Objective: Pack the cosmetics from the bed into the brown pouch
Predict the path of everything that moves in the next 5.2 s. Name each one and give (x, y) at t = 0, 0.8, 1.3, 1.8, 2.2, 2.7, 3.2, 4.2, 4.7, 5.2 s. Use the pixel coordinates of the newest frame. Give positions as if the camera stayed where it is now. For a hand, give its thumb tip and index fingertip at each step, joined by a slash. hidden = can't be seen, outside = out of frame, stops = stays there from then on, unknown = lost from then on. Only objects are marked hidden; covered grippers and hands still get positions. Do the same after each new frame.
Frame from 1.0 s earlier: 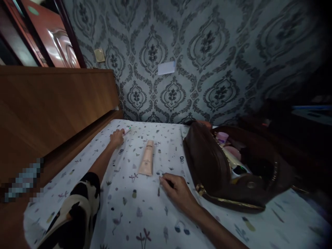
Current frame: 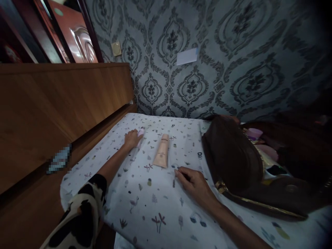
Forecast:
pink cosmetic tube: (139, 134) (144, 142) (147, 153) (148, 178) (149, 180) (162, 196) (162, 210) (223, 200) (222, 177) (279, 182)
left hand: (141, 135)/(138, 133) (145, 146)/(144, 138) (148, 154)/(147, 153) (147, 180)/(146, 176) (148, 182)/(146, 179) (161, 201)/(164, 185) (165, 217)/(156, 197) (178, 169)/(185, 174) (184, 155)/(179, 141) (220, 159)/(208, 149)
right hand: (175, 171)/(183, 183) (176, 172)/(183, 183) (176, 172)/(184, 183) (175, 173)/(185, 183) (175, 172)/(181, 183) (169, 189)/(163, 175) (179, 214)/(170, 203) (197, 197)/(203, 199) (215, 190)/(206, 191) (240, 192)/(215, 178)

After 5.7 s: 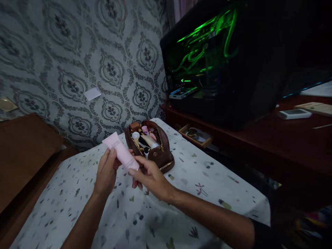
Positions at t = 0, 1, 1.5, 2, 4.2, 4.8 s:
pink cosmetic tube: (121, 152) (145, 130) (147, 138) hidden (141, 133) (146, 135)
beige cosmetic tube: (103, 180) (103, 180) (103, 180) (103, 180) (103, 180) (101, 170)
left hand: (115, 146)/(122, 146) (120, 173)/(126, 177) (122, 174)/(128, 180) (124, 175)/(128, 183) (127, 178)/(128, 186) (106, 173)/(111, 174)
right hand: (127, 170)/(124, 160) (138, 117)/(141, 115) (133, 130)/(134, 126) unknown

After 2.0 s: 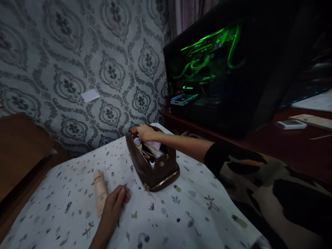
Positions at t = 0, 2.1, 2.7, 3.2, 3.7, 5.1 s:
beige cosmetic tube: (101, 191) (101, 191) (93, 183) (98, 190) (97, 184) (121, 209)
left hand: (126, 187)/(129, 195) (129, 190)/(130, 200) (105, 185)/(109, 185) (105, 185)/(98, 177) (98, 192)/(98, 183) unknown

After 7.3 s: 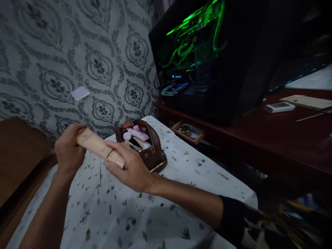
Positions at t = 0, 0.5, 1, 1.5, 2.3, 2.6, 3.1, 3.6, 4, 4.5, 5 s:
beige cosmetic tube: (100, 147) (142, 119) (142, 127) (140, 130) (136, 136) (129, 142) (128, 141) (127, 140) (124, 142) stops
small white-capped bottle: (127, 136) (127, 136) hidden hidden (126, 135) (125, 130) (123, 124) (124, 127) (126, 130) (144, 141) (145, 146)
left hand: (86, 135)/(88, 128) (125, 126)/(129, 122) (131, 137)/(137, 131) (124, 136)/(129, 133) (125, 135)/(130, 129) (124, 134)/(123, 129) (123, 129)/(120, 125) (124, 131)/(120, 127) (125, 133)/(122, 128) (139, 147)/(139, 140) (148, 149)/(145, 144)
right hand: (105, 163)/(104, 144) (145, 113)/(150, 113) (147, 124)/(148, 122) (145, 127)/(146, 126) (140, 135)/(138, 131) (135, 141)/(132, 139) (137, 146)/(136, 146) (131, 145)/(134, 146) (139, 126)/(137, 129) (149, 129)/(147, 127) (145, 134)/(147, 123)

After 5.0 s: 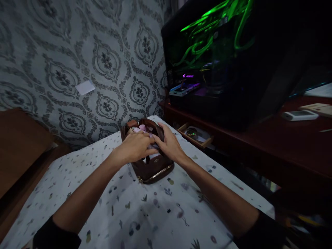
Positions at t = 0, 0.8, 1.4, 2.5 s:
left hand: (156, 151)/(152, 145) (151, 144)/(148, 140) (130, 142)/(128, 133) (128, 142)/(126, 134)
right hand: (154, 135)/(155, 123) (153, 137)/(155, 125) (152, 136)/(154, 128) (140, 140)/(148, 129)

